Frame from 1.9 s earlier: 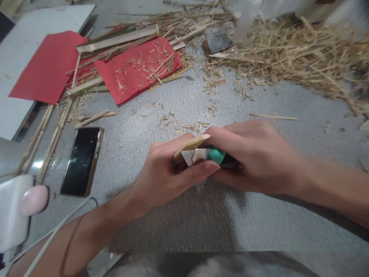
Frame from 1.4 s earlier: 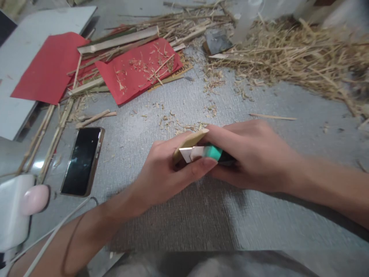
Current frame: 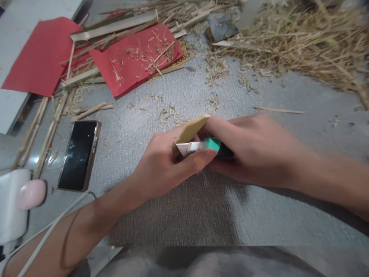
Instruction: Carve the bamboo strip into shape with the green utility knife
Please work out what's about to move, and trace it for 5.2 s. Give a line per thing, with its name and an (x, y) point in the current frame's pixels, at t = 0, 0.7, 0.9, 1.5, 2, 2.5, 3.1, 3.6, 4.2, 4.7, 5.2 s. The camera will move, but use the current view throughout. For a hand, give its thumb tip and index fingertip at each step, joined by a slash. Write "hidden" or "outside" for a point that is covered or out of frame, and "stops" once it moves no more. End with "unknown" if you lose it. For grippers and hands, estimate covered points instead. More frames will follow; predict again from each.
flat carved bamboo strip: (188, 132) (188, 132) (189, 131) (191, 129) (191, 130) (191, 129) (189, 131) (187, 132) (189, 131) (191, 136) (193, 140)
green utility knife: (211, 145) (210, 147) (212, 146) (212, 146) (212, 147) (212, 146) (212, 147) (210, 146) (212, 147) (216, 148) (216, 152)
left hand: (219, 150)/(197, 155) (223, 152)/(197, 157) (221, 151)/(197, 157) (212, 147)/(195, 157) (212, 148)/(196, 157) (212, 148)/(196, 158) (219, 149)/(195, 160) (218, 150)/(194, 157) (229, 155)/(201, 155) (226, 160)/(197, 168) (235, 168)/(208, 162)
right hand: (203, 152)/(196, 138) (204, 152)/(195, 137) (203, 152)/(197, 138) (205, 152)/(198, 136) (202, 154)/(196, 136) (204, 154)/(197, 136) (201, 153)/(200, 139) (202, 152)/(200, 141) (202, 151)/(201, 139) (197, 152)/(205, 140) (199, 155)/(203, 144)

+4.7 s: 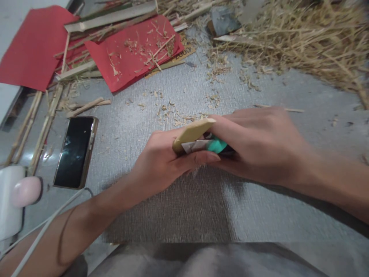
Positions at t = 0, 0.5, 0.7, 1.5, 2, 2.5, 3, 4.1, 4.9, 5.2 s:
flat carved bamboo strip: (191, 133) (193, 137) (193, 136) (192, 138) (195, 140) (188, 139) (189, 137) (188, 133) stops
left hand: (226, 158)/(196, 166) (236, 166)/(208, 160) (233, 167)/(198, 165) (233, 160)/(202, 163) (232, 166)/(187, 168) (230, 163)/(189, 167) (229, 155)/(194, 163) (225, 154)/(198, 158) (224, 154)/(193, 160) (218, 158)/(195, 158)
right hand: (197, 150)/(204, 138) (199, 152)/(203, 141) (199, 152)/(203, 141) (198, 155)/(206, 144) (201, 158)/(207, 146) (200, 155)/(208, 148) (198, 155)/(208, 148) (197, 151)/(202, 141) stops

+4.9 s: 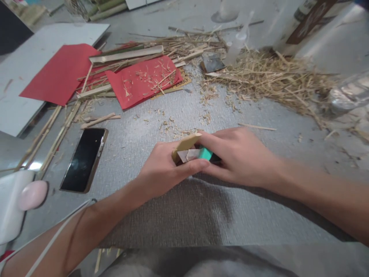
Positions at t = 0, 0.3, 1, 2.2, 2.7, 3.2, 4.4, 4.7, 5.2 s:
left hand: (212, 161)/(188, 166) (207, 164)/(189, 165) (204, 161)/(189, 164) (209, 159)/(187, 165) (209, 159)/(184, 166) (209, 159)/(184, 166) (210, 162)/(190, 166) (210, 165)/(190, 167) (208, 162)/(184, 170)
right hand: (191, 159)/(196, 152) (191, 159)/(194, 150) (192, 160)/(195, 150) (194, 161)/(191, 147) (193, 161)/(190, 147) (192, 160)/(191, 146) (191, 162)/(194, 147) (186, 166)/(193, 149) (185, 163)/(195, 148)

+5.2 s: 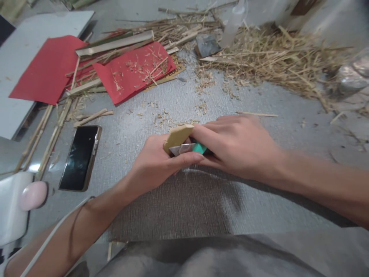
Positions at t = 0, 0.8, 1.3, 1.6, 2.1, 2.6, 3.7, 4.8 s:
flat carved bamboo strip: (176, 137) (174, 145) (173, 144) (176, 142) (177, 143) (177, 143) (177, 141) (177, 139)
right hand: (180, 157)/(192, 140) (182, 158)/(189, 145) (185, 156)/(188, 147) (187, 155)/(190, 147) (187, 155)/(187, 146) (189, 155)/(187, 147) (190, 155)/(186, 145) (190, 154)/(184, 142)

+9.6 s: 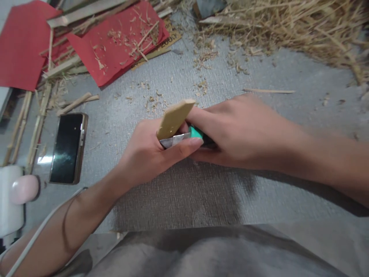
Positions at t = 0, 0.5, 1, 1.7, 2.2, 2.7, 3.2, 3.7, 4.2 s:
flat carved bamboo strip: (172, 120) (172, 122) (168, 123) (172, 130) (175, 141) (179, 140) (179, 141) (176, 128) (174, 126)
green utility knife: (195, 134) (195, 135) (197, 136) (199, 140) (200, 147) (205, 145) (202, 146) (201, 136) (201, 136)
left hand: (203, 139)/(179, 147) (203, 141)/(179, 147) (204, 152)/(179, 148) (213, 148)/(184, 153) (212, 161)/(180, 160) (213, 160)/(174, 159) (216, 153)/(180, 154) (209, 143)/(186, 151) (210, 136)/(181, 151)
right hand: (186, 143)/(177, 126) (185, 144)/(179, 126) (186, 139)/(182, 126) (186, 145)/(186, 131) (182, 152)/(192, 141) (183, 151)/(194, 140) (184, 151)/(196, 141) (182, 140)/(196, 133) (178, 146)/(195, 132)

